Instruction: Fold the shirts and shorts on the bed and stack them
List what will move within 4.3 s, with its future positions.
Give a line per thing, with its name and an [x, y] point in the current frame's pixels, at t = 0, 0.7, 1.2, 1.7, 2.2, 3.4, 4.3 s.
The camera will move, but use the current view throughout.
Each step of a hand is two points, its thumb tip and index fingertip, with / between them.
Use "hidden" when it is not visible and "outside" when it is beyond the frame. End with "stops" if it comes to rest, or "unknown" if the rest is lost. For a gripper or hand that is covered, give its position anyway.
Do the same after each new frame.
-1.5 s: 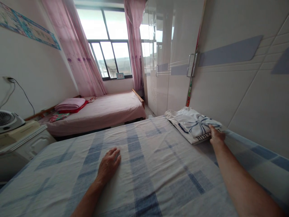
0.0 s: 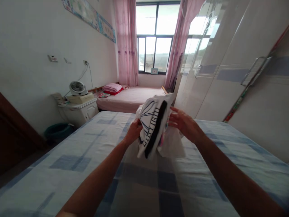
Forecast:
black polo shirt with white collar: [157, 128] [110, 139] stops
white T-shirt with bow print: [147, 122] [118, 124] [80, 140] [86, 150] stops
white shirt with colorful print: [168, 130] [159, 124] [165, 135] [160, 130] hidden [137, 92] [72, 77]
light gray shirt with black lettering: hidden hidden [136, 130] [136, 130] [143, 121] [123, 118] [95, 107]
plain white garment: hidden hidden [115, 149] [116, 150] [100, 118] [89, 118] [95, 134]
left hand: [147, 126]/[149, 122] [117, 115]/[118, 115] [93, 119]/[90, 116] [109, 157]/[110, 153] [90, 98]/[92, 98] [69, 98]/[72, 103] [57, 95]/[51, 90]
right hand: [176, 115]/[170, 113] [161, 110]/[161, 111] [169, 116]/[165, 112] [144, 141]/[142, 138] [158, 103]/[156, 103] [129, 89]/[126, 91] [136, 137]/[134, 138]

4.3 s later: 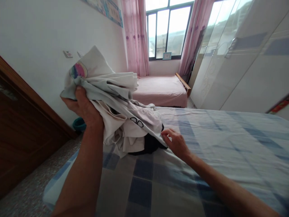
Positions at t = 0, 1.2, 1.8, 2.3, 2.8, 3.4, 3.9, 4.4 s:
black polo shirt with white collar: [151, 145] [151, 145] [151, 145] [151, 145] [175, 131] [153, 100] [129, 132] [132, 141]
white shirt with colorful print: [95, 69] [118, 111] [137, 130] [137, 130] [137, 130] hidden hidden hidden
light gray shirt with black lettering: [120, 102] [136, 112] stops
left hand: [83, 92]/[76, 87] [128, 122]/[125, 115] [116, 121]/[116, 118] [152, 142]/[154, 141] [159, 136]/[160, 137] unknown
right hand: [164, 135]/[162, 136] [143, 104]/[139, 104] [161, 131]/[161, 125] [173, 131]/[171, 132] [172, 132]/[169, 133] stops

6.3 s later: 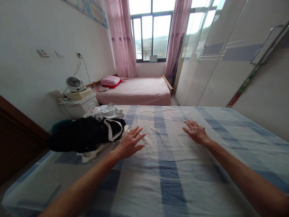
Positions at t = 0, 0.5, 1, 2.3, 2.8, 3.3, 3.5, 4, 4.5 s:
black polo shirt with white collar: [88, 134] [88, 134] [88, 134] [93, 133] [154, 121] [159, 134] [159, 135] [159, 132] [181, 128]
left hand: [143, 144]/[145, 134] [145, 119]/[143, 116] [145, 116]/[141, 112] [71, 113]/[72, 115] [173, 87]/[174, 89] [135, 126]/[133, 122] [133, 128]/[129, 122] [133, 117]/[133, 117] [148, 100]/[148, 99]
right hand: [184, 128]/[184, 122] [174, 117]/[175, 114] [176, 114]/[176, 111] [178, 136]/[176, 130] [179, 136]/[177, 131] unknown

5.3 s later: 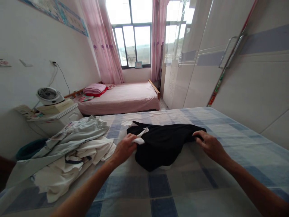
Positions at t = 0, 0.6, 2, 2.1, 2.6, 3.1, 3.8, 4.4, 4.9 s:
black polo shirt with white collar: [160, 143] [158, 171] [158, 159] [158, 159] [162, 153] [163, 177] [159, 140] stops
left hand: [136, 141]/[139, 140] [111, 136]/[118, 133] [123, 132]/[122, 133] [132, 137]/[129, 134] [121, 137]/[123, 138] [126, 144]/[127, 134] [123, 112]/[123, 105] [133, 166]/[143, 163] [125, 135]/[133, 131]
right hand: [196, 137]/[192, 135] [206, 135]/[202, 136] [197, 131]/[198, 129] [195, 132]/[197, 129] [215, 125]/[206, 127] [186, 157]/[183, 157] [191, 107]/[190, 101] [181, 157]/[173, 142] [182, 158]/[176, 147]

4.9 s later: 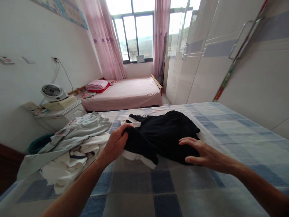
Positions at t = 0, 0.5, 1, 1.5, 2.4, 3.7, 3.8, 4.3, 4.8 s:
black polo shirt with white collar: [163, 136] [161, 133] [164, 153] [166, 157] [169, 170] [166, 145] [166, 148] [166, 153] [167, 153]
left hand: [128, 131]/[135, 128] [127, 130]/[133, 128] [121, 156]/[132, 148] [132, 122]/[127, 117] [136, 143]/[134, 139] [124, 131]/[124, 131] [125, 137]/[124, 137] [128, 140]/[127, 145] [122, 130]/[119, 125]
right hand: [187, 156]/[180, 144] [186, 155]/[181, 153] unknown

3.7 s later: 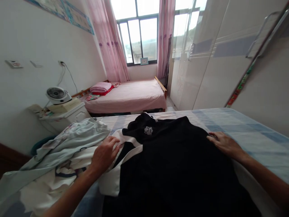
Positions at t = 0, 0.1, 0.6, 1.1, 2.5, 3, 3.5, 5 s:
black polo shirt with white collar: [172, 166] [171, 169] [171, 176] [173, 174] [168, 173] [165, 170] [167, 171] [169, 167]
left hand: [121, 144]/[121, 143] [121, 152]/[120, 151] [124, 159]/[122, 165] [119, 141]/[116, 135] [116, 137]/[116, 136] unknown

